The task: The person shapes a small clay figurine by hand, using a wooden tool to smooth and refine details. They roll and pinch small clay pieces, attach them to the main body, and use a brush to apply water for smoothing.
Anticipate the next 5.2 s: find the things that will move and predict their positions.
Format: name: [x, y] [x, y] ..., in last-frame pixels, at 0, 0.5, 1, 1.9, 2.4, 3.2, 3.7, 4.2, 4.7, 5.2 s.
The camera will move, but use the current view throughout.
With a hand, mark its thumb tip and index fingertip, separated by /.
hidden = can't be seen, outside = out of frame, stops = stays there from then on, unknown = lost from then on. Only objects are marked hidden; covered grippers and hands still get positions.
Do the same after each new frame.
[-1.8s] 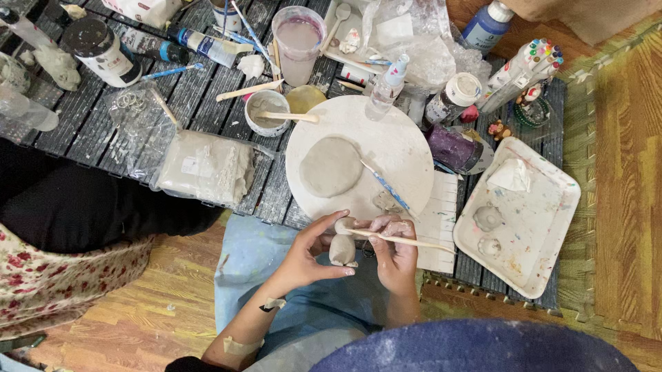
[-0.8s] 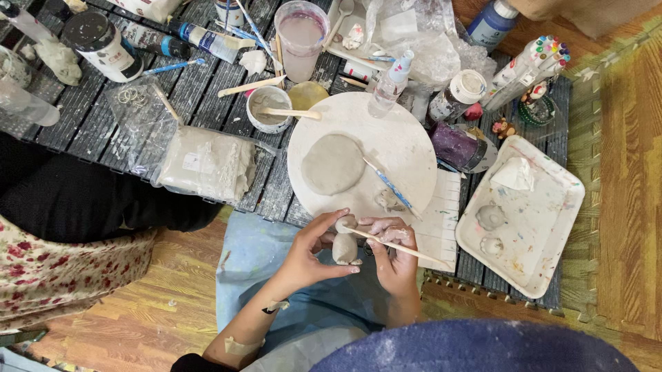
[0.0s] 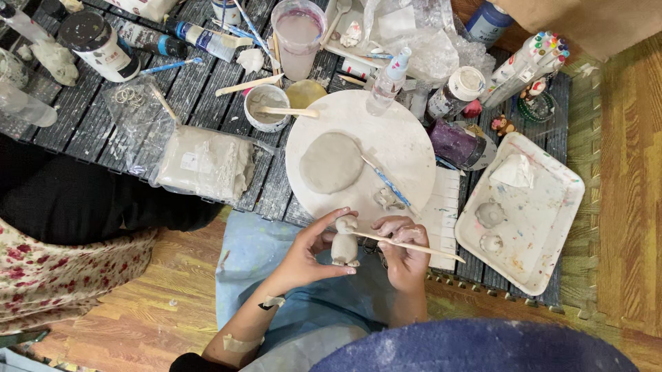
small gray clay figurine: [344, 243] [347, 241] [346, 234] [348, 240] [350, 239] [352, 241] [355, 250] [353, 248] [345, 240] [327, 221]
wooden sculpting tool: [408, 246] [402, 254] [434, 256] [393, 241] [387, 225] [391, 226] [393, 224] [397, 226] [418, 221] [391, 228]
left hand: [350, 272]/[347, 208] [354, 270]/[351, 209] [352, 261]/[347, 204] [356, 265]/[352, 208] [356, 262]/[352, 212] [358, 268]/[354, 213] [357, 276]/[360, 221] [356, 277]/[358, 218] [347, 265]/[351, 211] [338, 241]/[318, 193]
right hand: [380, 239]/[395, 240] [374, 245]/[388, 246] [426, 256]/[419, 249] [353, 246]/[374, 234] [353, 236]/[368, 212] [366, 236]/[379, 219] [362, 243]/[381, 219] [362, 249]/[384, 224] [393, 222]/[406, 216] [370, 222]/[379, 222]

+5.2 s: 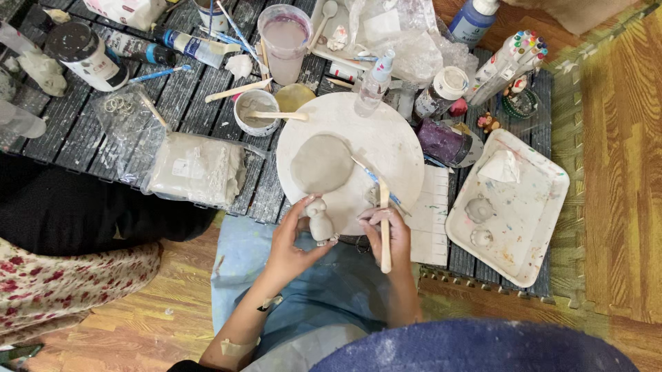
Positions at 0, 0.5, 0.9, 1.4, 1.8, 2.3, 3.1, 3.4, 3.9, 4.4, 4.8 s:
small gray clay figurine: [321, 222] [326, 224] [327, 224] [327, 224] [327, 223] [340, 236] [357, 226] [360, 225] [312, 201] stops
wooden sculpting tool: [385, 227] [362, 246] [358, 247] [354, 255] [378, 232] [410, 224] [403, 212] [430, 213] [440, 196] [421, 210] [422, 221]
small lump of gray clay: [373, 196] [373, 196] [373, 196] [373, 196] [373, 196] [373, 196] [373, 196] [373, 196] [373, 196] [382, 200] [388, 204]
left hand: [332, 242]/[311, 195] [336, 244]/[319, 199] [335, 245]/[320, 199] [337, 244]/[321, 199] [338, 241]/[319, 196] [348, 254]/[334, 214] [362, 248]/[354, 199] [367, 247]/[351, 194] [357, 256]/[339, 203] [358, 229]/[355, 190] [386, 217]/[392, 202]
right hand: [364, 222]/[373, 222] [342, 239]/[357, 242] [336, 242]/[351, 238] [332, 264]/[348, 238] [344, 238]/[368, 220] [390, 213]/[396, 212] [377, 206]/[395, 192] [409, 188]/[421, 181] [432, 165]/[421, 173] [405, 181]/[405, 181] [408, 187]/[404, 197]

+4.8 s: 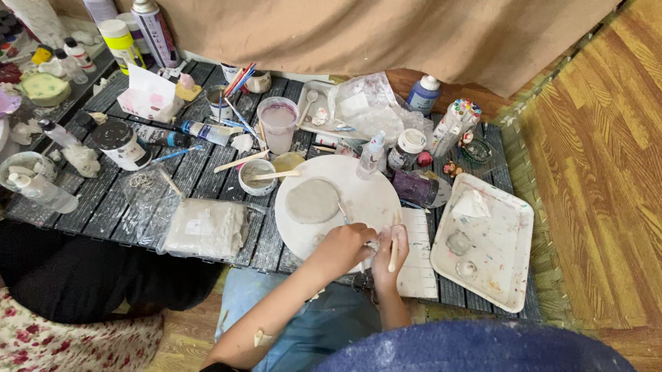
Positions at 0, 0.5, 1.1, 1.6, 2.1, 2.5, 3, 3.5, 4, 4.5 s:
wooden sculpting tool: [395, 246] [385, 213] [356, 193] stops
small lump of gray clay: [371, 244] [331, 223] [335, 220] [394, 243] [390, 237] [360, 231] [360, 238] [365, 239] [358, 230] [364, 231]
small clear spray bottle: [370, 155] [370, 155] [370, 155] [370, 155] [370, 155] [370, 155] [370, 155] [370, 155] [370, 155] [425, 188]
left hand: [369, 253]/[372, 239] [332, 232]/[327, 219] [332, 236]/[332, 216] [373, 270]/[376, 255] [368, 248]/[368, 227] [361, 244]/[358, 219] [358, 246]/[354, 230] [364, 252]/[363, 237] [354, 243]/[359, 232] [352, 240]/[364, 234]
right hand: [387, 227]/[385, 237] [368, 215]/[373, 217] [365, 220]/[364, 208] [424, 233]/[404, 245] [430, 216]/[406, 232] [371, 240]/[377, 227] [377, 238]/[377, 230] [373, 243]/[372, 233] [392, 188]/[412, 164] [409, 204]/[443, 178]

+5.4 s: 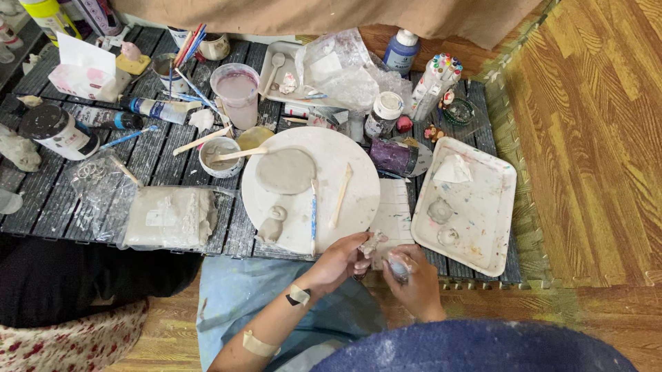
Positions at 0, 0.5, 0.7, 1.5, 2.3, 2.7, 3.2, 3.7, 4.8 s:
small lump of gray clay: [370, 245] [361, 250] [361, 263] [346, 260] [346, 229] [349, 231] [354, 230] [342, 225] [332, 232]
small clear spray bottle: [398, 269] [408, 221] [401, 186] [372, 155] [372, 155] [372, 155] [372, 155] [372, 155] [304, 175]
left hand: [366, 236]/[374, 247] [366, 252]/[372, 249] [365, 256]/[367, 264] [350, 251]/[353, 248] [333, 230]/[342, 212] [353, 239]/[346, 212] [349, 239]/[354, 219] [352, 226]/[353, 219] [342, 233]/[346, 227]
right hand: [386, 264]/[394, 254] [389, 222]/[409, 210] [380, 186]/[415, 166] [331, 217]/[340, 198] [349, 241]/[348, 219] [352, 238]/[350, 224] [370, 234]/[370, 214] [380, 192]/[411, 172] [314, 189]/[286, 171]

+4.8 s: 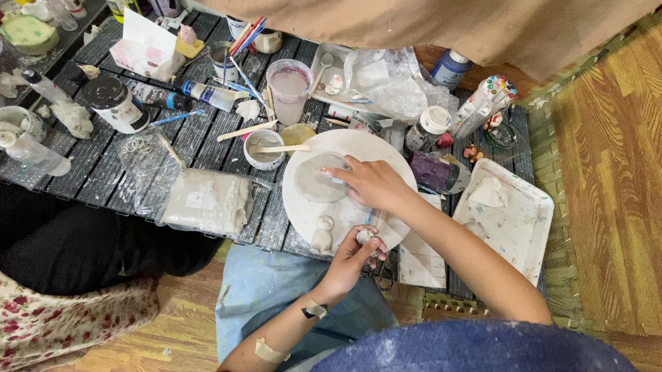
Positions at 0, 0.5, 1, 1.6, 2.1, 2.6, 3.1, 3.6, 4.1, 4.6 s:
small clear spray bottle: [343, 178] [362, 171] [374, 175] [370, 177] [329, 176] [359, 161] [390, 119] [383, 129] stops
left hand: [374, 241]/[378, 234] [375, 241]/[379, 234] [374, 241]/[378, 233] [373, 241]/[376, 233] [372, 242]/[376, 234] [373, 242]/[376, 236] [369, 239]/[376, 230] [370, 242]/[379, 234] [356, 251]/[372, 231] [365, 254]/[368, 242]
right hand: [350, 192]/[325, 171] [367, 184]/[351, 158] [371, 185]/[370, 160] [369, 188]/[360, 164] [337, 188]/[320, 168] [366, 176]/[351, 150] [370, 128]/[404, 94] [401, 218]/[408, 195] [374, 256]/[378, 233] [370, 254]/[373, 247]

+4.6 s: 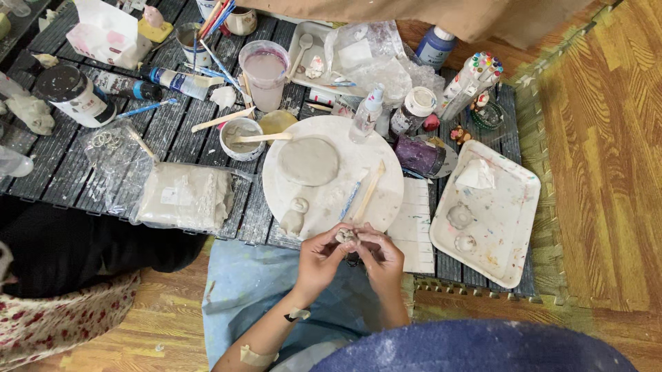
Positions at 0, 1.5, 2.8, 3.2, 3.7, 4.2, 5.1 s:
small lump of gray clay: [346, 237] [392, 235] [392, 231] [389, 228] [380, 231] [383, 232] [406, 224]
left hand: [350, 244]/[353, 231] [372, 236]/[377, 218] [372, 237]/[366, 219] [371, 237]/[365, 211] [378, 242]/[377, 227] [376, 245]/[380, 232] [365, 232]/[358, 212]
right hand: [356, 243]/[358, 235] [396, 234]/[389, 219] [399, 228]/[390, 220] [403, 224]/[394, 210] [392, 230]/[390, 205] [383, 235]/[381, 231] [404, 228]/[406, 209]

